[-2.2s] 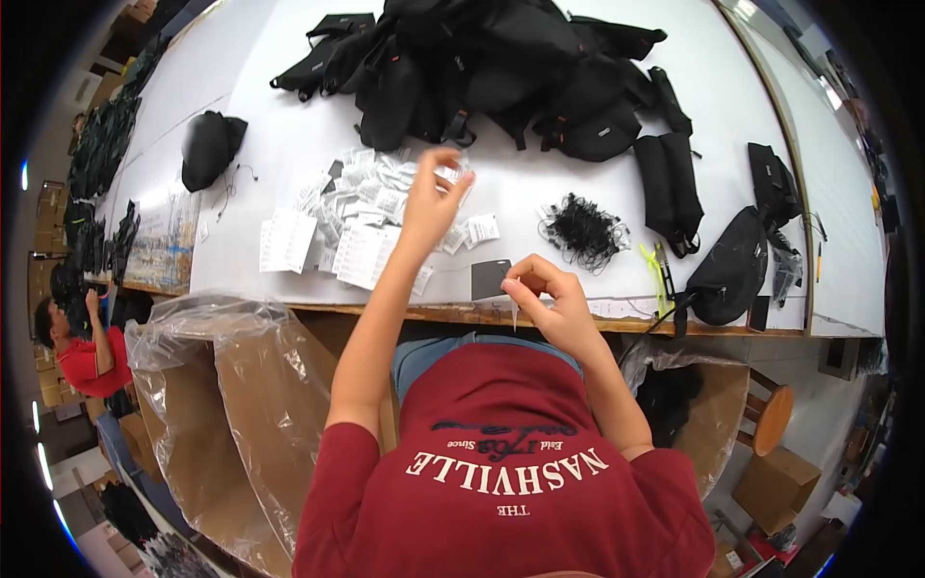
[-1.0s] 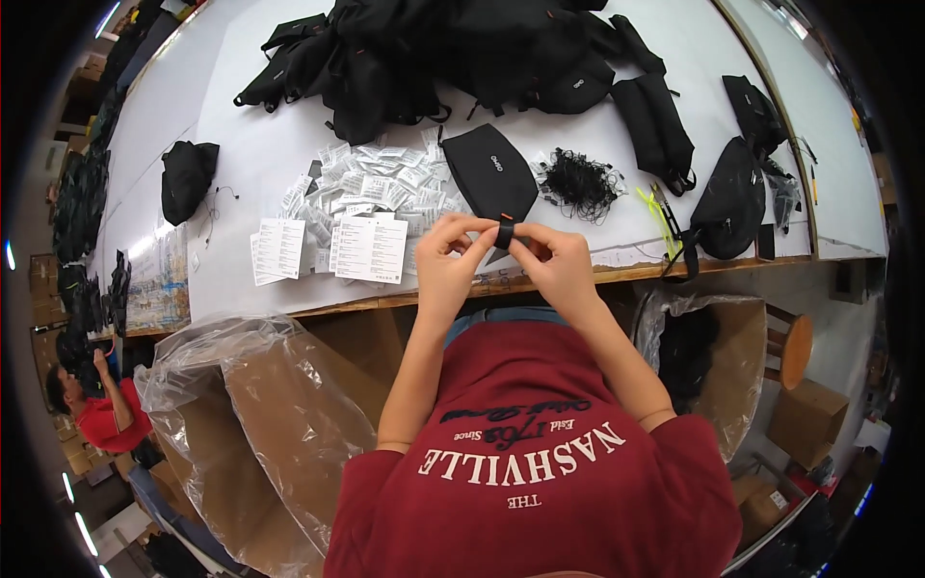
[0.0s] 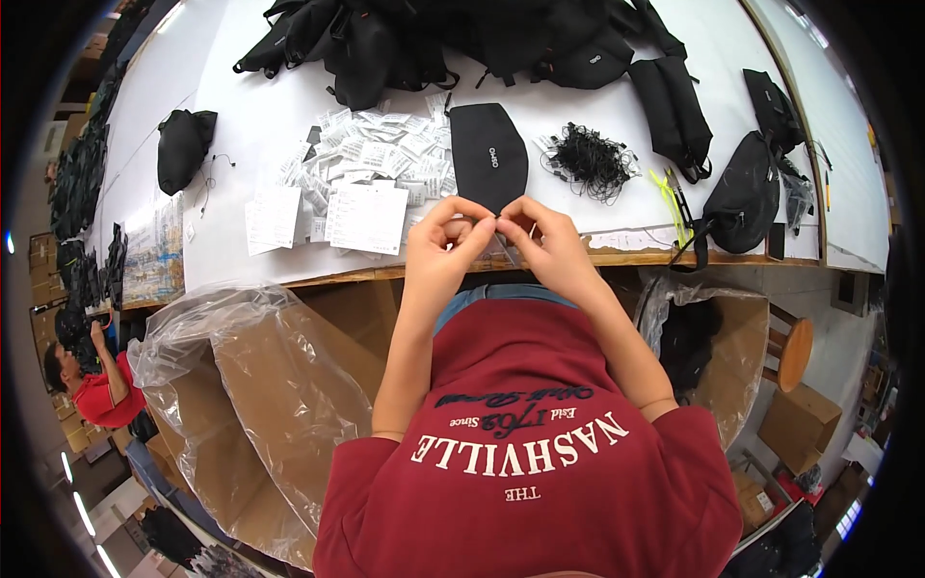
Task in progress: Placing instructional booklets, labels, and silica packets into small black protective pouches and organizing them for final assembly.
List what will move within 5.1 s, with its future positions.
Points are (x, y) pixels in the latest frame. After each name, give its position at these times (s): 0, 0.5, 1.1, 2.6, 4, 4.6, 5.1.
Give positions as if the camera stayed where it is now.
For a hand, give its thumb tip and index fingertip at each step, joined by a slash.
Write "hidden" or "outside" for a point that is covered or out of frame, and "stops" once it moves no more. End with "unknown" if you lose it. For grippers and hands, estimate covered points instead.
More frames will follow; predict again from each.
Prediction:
black zip pouch: (488, 156) (492, 154) (489, 155) (499, 192) (518, 356) (499, 255) (512, 272)
black and white booklet tag: (502, 249) (510, 239) (508, 248) (534, 292) (578, 155) (486, 245) hidden
left hand: (488, 224)/(487, 223) (497, 227)/(493, 230) (498, 240)/(488, 244) (479, 224)/(491, 211) (493, 380)/(490, 368) (495, 288)/(496, 268) (493, 190)/(485, 176)
right hand: (499, 225)/(506, 226) (511, 212)/(515, 216) (501, 223)/(513, 225) (536, 213)/(523, 201) (593, 153)/(579, 169) (512, 257)/(521, 244) (542, 294)/(544, 277)

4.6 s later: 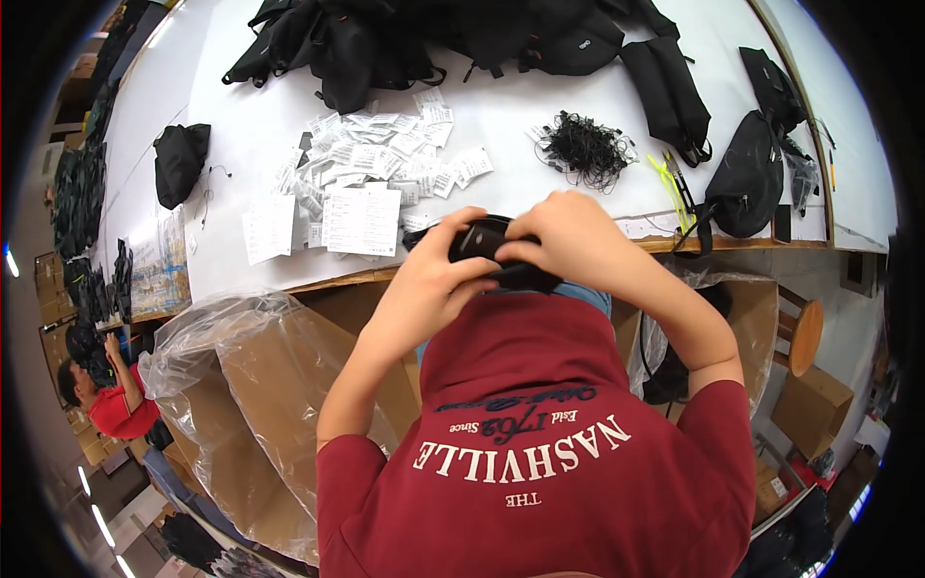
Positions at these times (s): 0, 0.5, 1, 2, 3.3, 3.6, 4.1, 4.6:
black zip pouch: (491, 253) (503, 271) (499, 249) (470, 230) (405, 202) (452, 222) (456, 231) (453, 189)
white silica packet: (474, 163) (474, 163) (485, 190) hidden hidden hidden hidden hidden
left hand: (491, 285)/(491, 265) (487, 184)/(478, 170) (482, 185)/(482, 173) (460, 241)/(462, 231) (410, 195)/(406, 177) (461, 220)/(452, 186) (453, 219)/(465, 200) (418, 183)/(443, 172)
right hand: (507, 252)/(517, 239) (540, 289)/(542, 270) (549, 269)/(549, 255) (529, 250)/(528, 234) (522, 254)/(506, 220) (538, 199)/(527, 161) (514, 255)/(515, 244) (511, 265)/(472, 237)

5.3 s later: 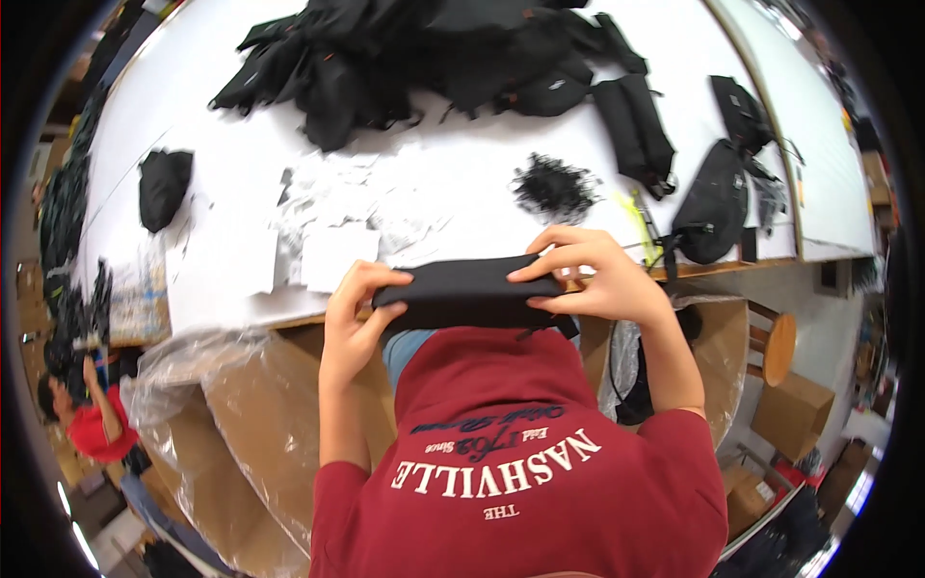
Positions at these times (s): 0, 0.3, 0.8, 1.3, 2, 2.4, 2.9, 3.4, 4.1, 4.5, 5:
black zip pouch: (467, 293) (513, 278) (662, 127) (671, 135) stops
black and white booklet tag: (338, 256) (338, 256) (338, 256) (338, 256) (317, 255) (312, 265) (322, 261) (357, 274) (422, 270) (430, 266) (446, 275)
black string fastener: hidden hidden hidden hidden hidden (530, 138) (473, 148) (479, 218) (454, 251) (457, 251) (446, 252)
left hand: (400, 309)/(402, 282) (423, 286)/(426, 260) (357, 247)/(329, 223) (354, 252)/(295, 228) (320, 257)/(304, 258) (305, 260)/(293, 241) (363, 263)/(343, 233) (381, 261)/(375, 245) (441, 261)/(429, 254) (438, 266)/(433, 260) (431, 243)/(433, 246)
right hand: (542, 306)/(518, 278) (579, 299)/(551, 271) (670, 172)/(670, 140) (677, 167)/(684, 139) (525, 181)/(533, 177) (528, 135)/(536, 141) (518, 137)/(515, 132) (505, 204)/(509, 189) (459, 258)/(469, 251) (465, 253)/(471, 245) (463, 271)/(467, 270)

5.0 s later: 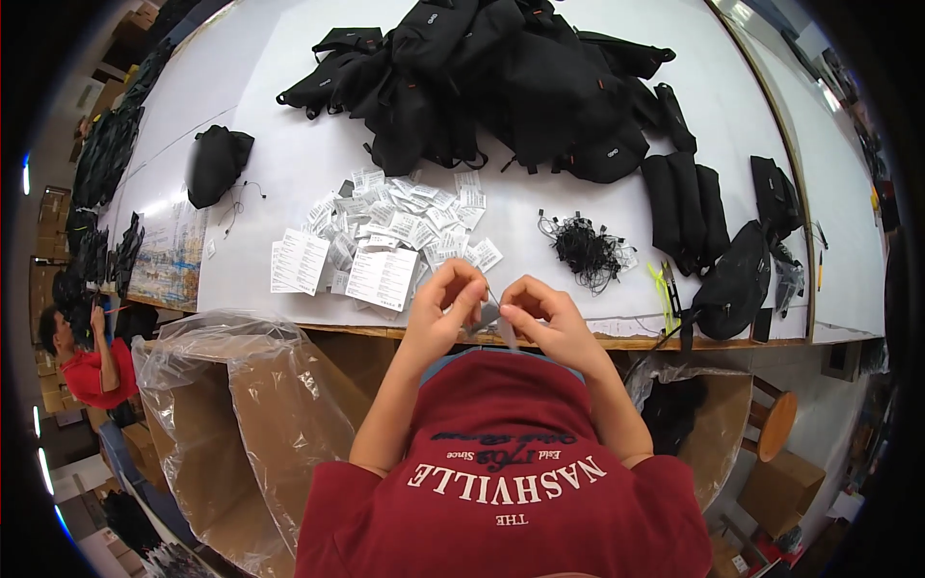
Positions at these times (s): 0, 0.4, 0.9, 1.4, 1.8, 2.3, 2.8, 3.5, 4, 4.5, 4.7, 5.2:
black zip pouch: (399, 133) (399, 133) (377, 106) (466, 232) (466, 242) (462, 249) (461, 248) (470, 266) stops
black and white booklet tag: (494, 318) (501, 297) (507, 309) (516, 335) (530, 301) (502, 305) (492, 313) (511, 315) (514, 315) (512, 321) (511, 321) (506, 327)
black string fastener: (491, 295) (519, 283) (523, 292) (508, 301) (495, 308) (480, 317) (457, 321) (510, 328) (513, 330) (508, 343) stops
left hand: (480, 285)/(480, 288) (416, 137)/(386, 97) (363, 119)/(352, 84) (436, 268)/(475, 246) (486, 308)/(494, 296) (459, 320)/(461, 307) (447, 312)/(451, 305) (497, 336)/(497, 338) (502, 339)/(499, 342) (499, 347)/(495, 350) stops
right hand: (503, 315)/(507, 314) (523, 306)/(524, 308) (528, 310)/(530, 312) (531, 334)/(533, 336) (540, 310)/(543, 311) (504, 319)/(502, 311) (509, 324)/(509, 316) (523, 329)/(518, 314) (525, 332)/(517, 320) (516, 345)/(509, 333) stops

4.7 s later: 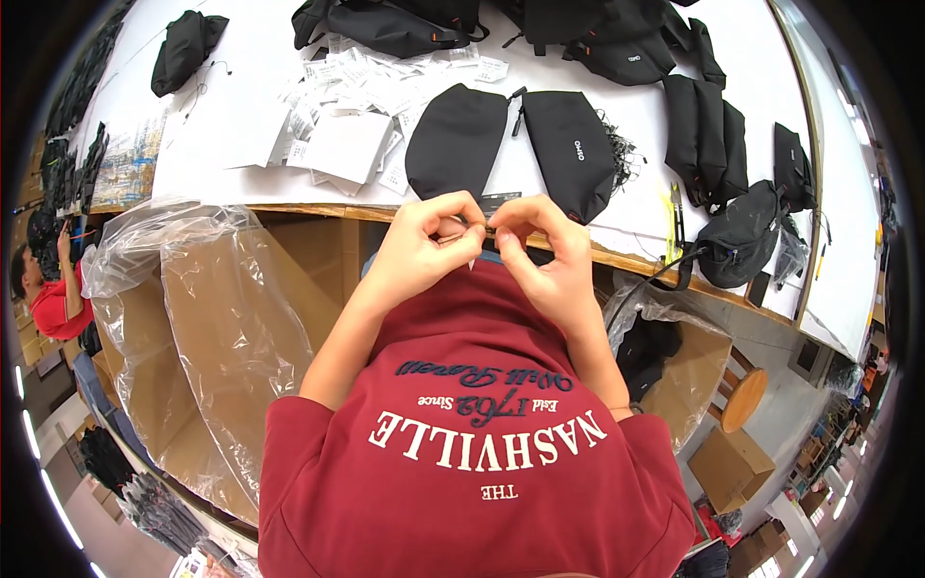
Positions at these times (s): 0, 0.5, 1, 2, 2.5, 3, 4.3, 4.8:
black zip pouch: (455, 142) (454, 142) (454, 143) (474, 163) (498, 185) (474, 197) (422, 286) (428, 282)
black and white booklet tag: (497, 205) (489, 211) (488, 214) (555, 283) (471, 286) hidden (522, 312) (621, 217)
left hand: (477, 235)/(474, 237) (475, 233)/(472, 236) (475, 238)/(472, 241) (529, 312)/(527, 307) (458, 205)/(482, 182) (452, 225)/(469, 208) (414, 323)/(427, 266) (422, 296)/(418, 278)
right hand: (502, 232)/(496, 218) (502, 229)/(498, 213) (497, 237)/(500, 226) (513, 184)/(495, 186) (529, 219)/(556, 219) (524, 227)/(544, 223) (527, 362)/(503, 292) (611, 242)/(615, 227)

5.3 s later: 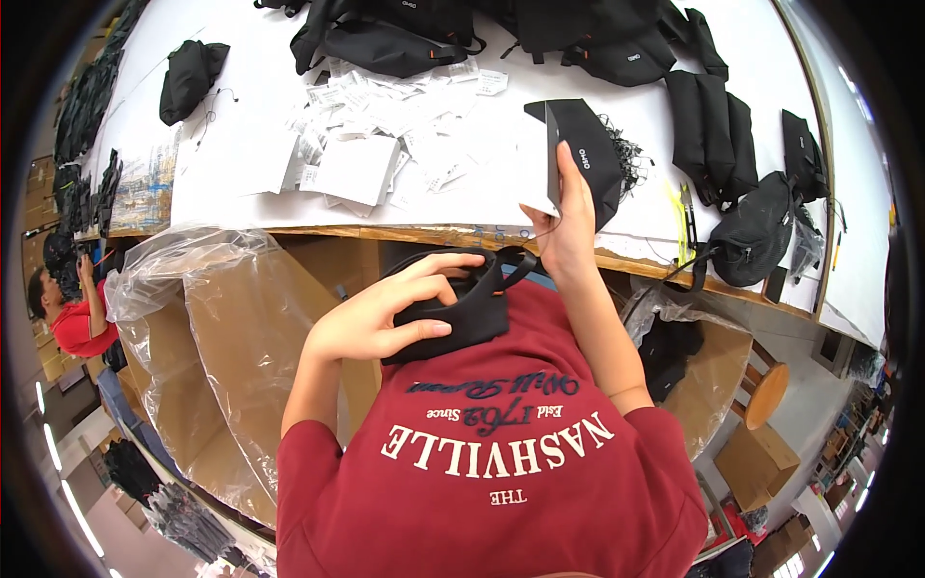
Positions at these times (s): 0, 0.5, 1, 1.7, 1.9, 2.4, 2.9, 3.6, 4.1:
black zip pouch: (448, 306) (488, 263) (500, 257) (503, 230) (511, 204) (446, 160) (460, 166) (489, 225) (490, 245)
black and white booklet tag: (542, 163) (576, 163) hidden hidden hidden hidden hidden hidden hidden
white silica packet: hidden hidden hidden (446, 136) (512, 205) hidden hidden hidden hidden
left hand: (447, 334)/(445, 318) (437, 284)/(441, 266) (467, 270)/(476, 255) (444, 150)/(432, 139) (485, 186)/(468, 157) (429, 169)/(456, 153) (434, 150)/(450, 137) (490, 197)/(502, 178) (484, 215)/(508, 196)
right hand: (568, 151)/(538, 153) (573, 174)/(579, 182) (521, 297)/(535, 273) (539, 279)/(551, 267) (547, 251)/(557, 238) (499, 226)/(514, 200) (565, 177)/(545, 202) (557, 162)/(563, 157) (559, 193)/(563, 183)

